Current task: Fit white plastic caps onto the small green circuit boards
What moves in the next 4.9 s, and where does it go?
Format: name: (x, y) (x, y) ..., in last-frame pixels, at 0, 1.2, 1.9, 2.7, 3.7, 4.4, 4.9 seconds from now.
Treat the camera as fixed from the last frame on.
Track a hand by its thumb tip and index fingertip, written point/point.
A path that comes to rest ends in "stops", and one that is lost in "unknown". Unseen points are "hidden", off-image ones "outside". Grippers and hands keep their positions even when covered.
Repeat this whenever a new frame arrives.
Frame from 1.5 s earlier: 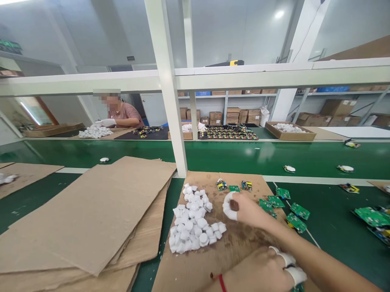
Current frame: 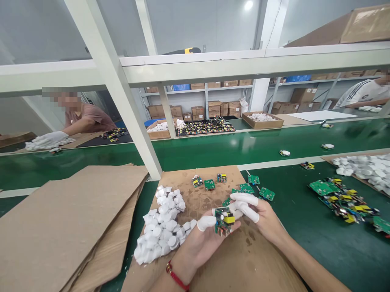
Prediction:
small green circuit board: (224, 220) (237, 219) (242, 233) (249, 250) (249, 250) (244, 230) (243, 229)
white plastic cap: (236, 209) (252, 206) (248, 225) (261, 258) (257, 259) (251, 233) (248, 231)
left hand: (219, 219)/(229, 209) (236, 221)/(242, 215) (239, 230)/(248, 225) (254, 278)/(251, 263) (254, 273)/(255, 263) (257, 242)/(258, 233) (249, 234)/(254, 231)
right hand: (240, 204)/(231, 196) (246, 206)/(243, 194) (251, 226)/(237, 215) (252, 263)/(238, 261) (262, 255)/(238, 252) (248, 239)/(234, 241) (240, 238)/(227, 231)

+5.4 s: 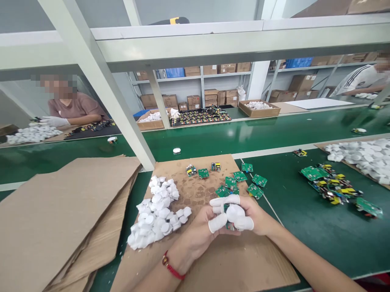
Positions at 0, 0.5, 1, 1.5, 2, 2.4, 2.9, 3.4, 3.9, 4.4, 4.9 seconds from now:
small green circuit board: (230, 217) (231, 229) (231, 227) (235, 227) (237, 232) (235, 224) (237, 224) (232, 224) (232, 224) (221, 216) (218, 216)
white plastic cap: (235, 213) (236, 227) (236, 223) (239, 223) (238, 242) (239, 231) (241, 228) (236, 228) (236, 221) (226, 213) (226, 214)
left hand: (231, 217)/(239, 214) (229, 234)/(245, 225) (230, 227)/(241, 215) (232, 226)/(241, 213) (238, 248)/(239, 214) (242, 235)/(241, 225) (245, 239)/(247, 223) (238, 232)/(243, 216) (231, 219)/(240, 214) (215, 193)/(235, 214) (237, 219)/(232, 232)
right hand: (231, 225)/(213, 204) (244, 227)/(216, 215) (243, 223)/(218, 215) (242, 241)/(213, 214) (239, 243)/(229, 240) (243, 225)/(230, 234) (240, 225)/(226, 231) (232, 225)/(222, 225) (232, 224)/(214, 211) (227, 225)/(218, 199) (224, 224)/(217, 199)

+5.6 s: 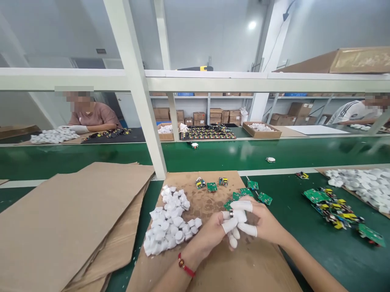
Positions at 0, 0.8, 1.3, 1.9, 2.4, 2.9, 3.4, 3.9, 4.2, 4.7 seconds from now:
small green circuit board: (234, 217) (234, 166) (282, 159) stops
white plastic cap: (239, 216) (234, 163) (300, 157) stops
small green circuit board: (231, 205) (231, 205) hidden hidden (231, 220) (226, 208) (228, 210) (223, 209) (221, 207) (219, 207)
white plastic cap: hidden hidden hidden (192, 210) (241, 188) (247, 194) (249, 194) (249, 195) (248, 196) (247, 197)
left hand: (241, 216)/(244, 225) (245, 240)/(237, 218) (239, 237)/(234, 216) (237, 237)/(237, 220) (227, 228)/(232, 222) (230, 218)/(227, 198) (232, 215)/(231, 198) (228, 206)/(228, 206) (226, 205)/(226, 203) (216, 200)/(219, 198)
right hand: (240, 220)/(232, 208) (231, 163)/(232, 163) unknown

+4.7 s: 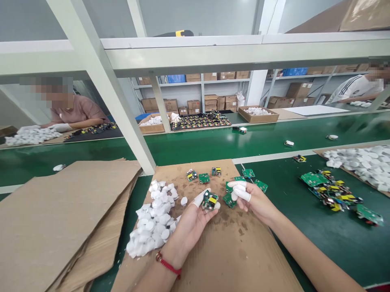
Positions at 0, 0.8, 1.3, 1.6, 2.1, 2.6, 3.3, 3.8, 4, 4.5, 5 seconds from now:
small green circuit board: (210, 200) (220, 203) (222, 205) (223, 209) (232, 224) (238, 241) (233, 225) (236, 224) (232, 220) (230, 219) (234, 228)
white plastic cap: (239, 189) (234, 211) (238, 205) (234, 210) (242, 230) (248, 248) (239, 225) (242, 225) (238, 222) (234, 216) (238, 232)
left hand: (206, 194)/(209, 192) (222, 208)/(219, 192) (221, 211)/(223, 195) (225, 217)/(227, 200) (236, 242)/(239, 215) (242, 268)/(245, 248) (242, 243)/(242, 217) (245, 246)/(241, 219) (242, 235)/(239, 223) (235, 220)/(241, 220) (234, 235)/(244, 225)
right hand: (233, 189)/(228, 187) (235, 211)/(225, 209) (237, 210)/(232, 199) (234, 214)/(227, 202) (249, 238)/(223, 197) (252, 252)/(233, 244) (235, 232)/(224, 221) (238, 236)/(223, 226) (235, 227)/(218, 220) (230, 217)/(214, 207) (248, 226)/(219, 220)

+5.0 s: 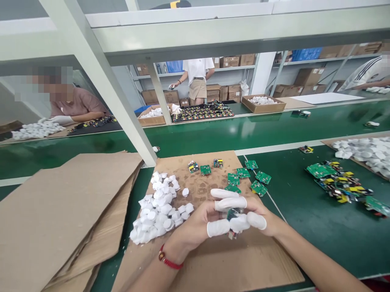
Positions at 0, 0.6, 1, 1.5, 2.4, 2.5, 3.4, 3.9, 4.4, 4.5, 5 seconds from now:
small green circuit board: (234, 219) (234, 225) (233, 227) (229, 227) (238, 230) (239, 228) (246, 222) (245, 220) (244, 220) (234, 213) (229, 211)
white plastic cap: (239, 223) (239, 233) (237, 236) (232, 235) (244, 241) (244, 239) (250, 222) (248, 220) (248, 220) (238, 210) (234, 207)
left hand: (235, 226)/(245, 216) (240, 239)/(236, 215) (246, 241)/(240, 231) (244, 244)/(237, 233) (236, 255)/(244, 230) (238, 252)/(245, 223) (237, 225)/(245, 224) (237, 223)/(244, 224) (233, 217)/(239, 221) (225, 199)/(236, 214) (230, 201)/(241, 210)
right hand: (249, 217)/(219, 211) (260, 233)/(228, 231) (246, 234)/(231, 234) (235, 232)/(229, 233) (251, 227)/(231, 228) (251, 223)/(228, 225) (241, 216)/(216, 213) (237, 221)/(218, 212) (245, 246)/(217, 203) (249, 241)/(216, 189) (226, 214)/(221, 196)

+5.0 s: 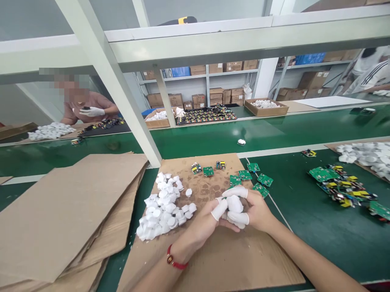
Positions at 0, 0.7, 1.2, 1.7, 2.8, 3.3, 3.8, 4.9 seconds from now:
small green circuit board: (230, 208) (220, 206) (213, 208) (205, 209) (221, 153) stops
white plastic cap: (235, 204) (228, 205) (222, 208) (214, 210) (219, 150) stops
white plastic cap: hidden hidden hidden hidden hidden hidden (185, 190) (204, 188)
left hand: (232, 200)/(242, 209) (237, 213)/(241, 211) (238, 213)/(237, 212) (236, 208)/(237, 207) (251, 237)/(236, 214) (243, 228)/(237, 217) stops
right hand: (228, 214)/(224, 197) (232, 219)/(222, 193) (227, 220)/(220, 193) (227, 215)/(218, 200) (211, 159)/(209, 154) (191, 192)/(188, 195) (193, 197)/(192, 194) (200, 198)/(200, 199)

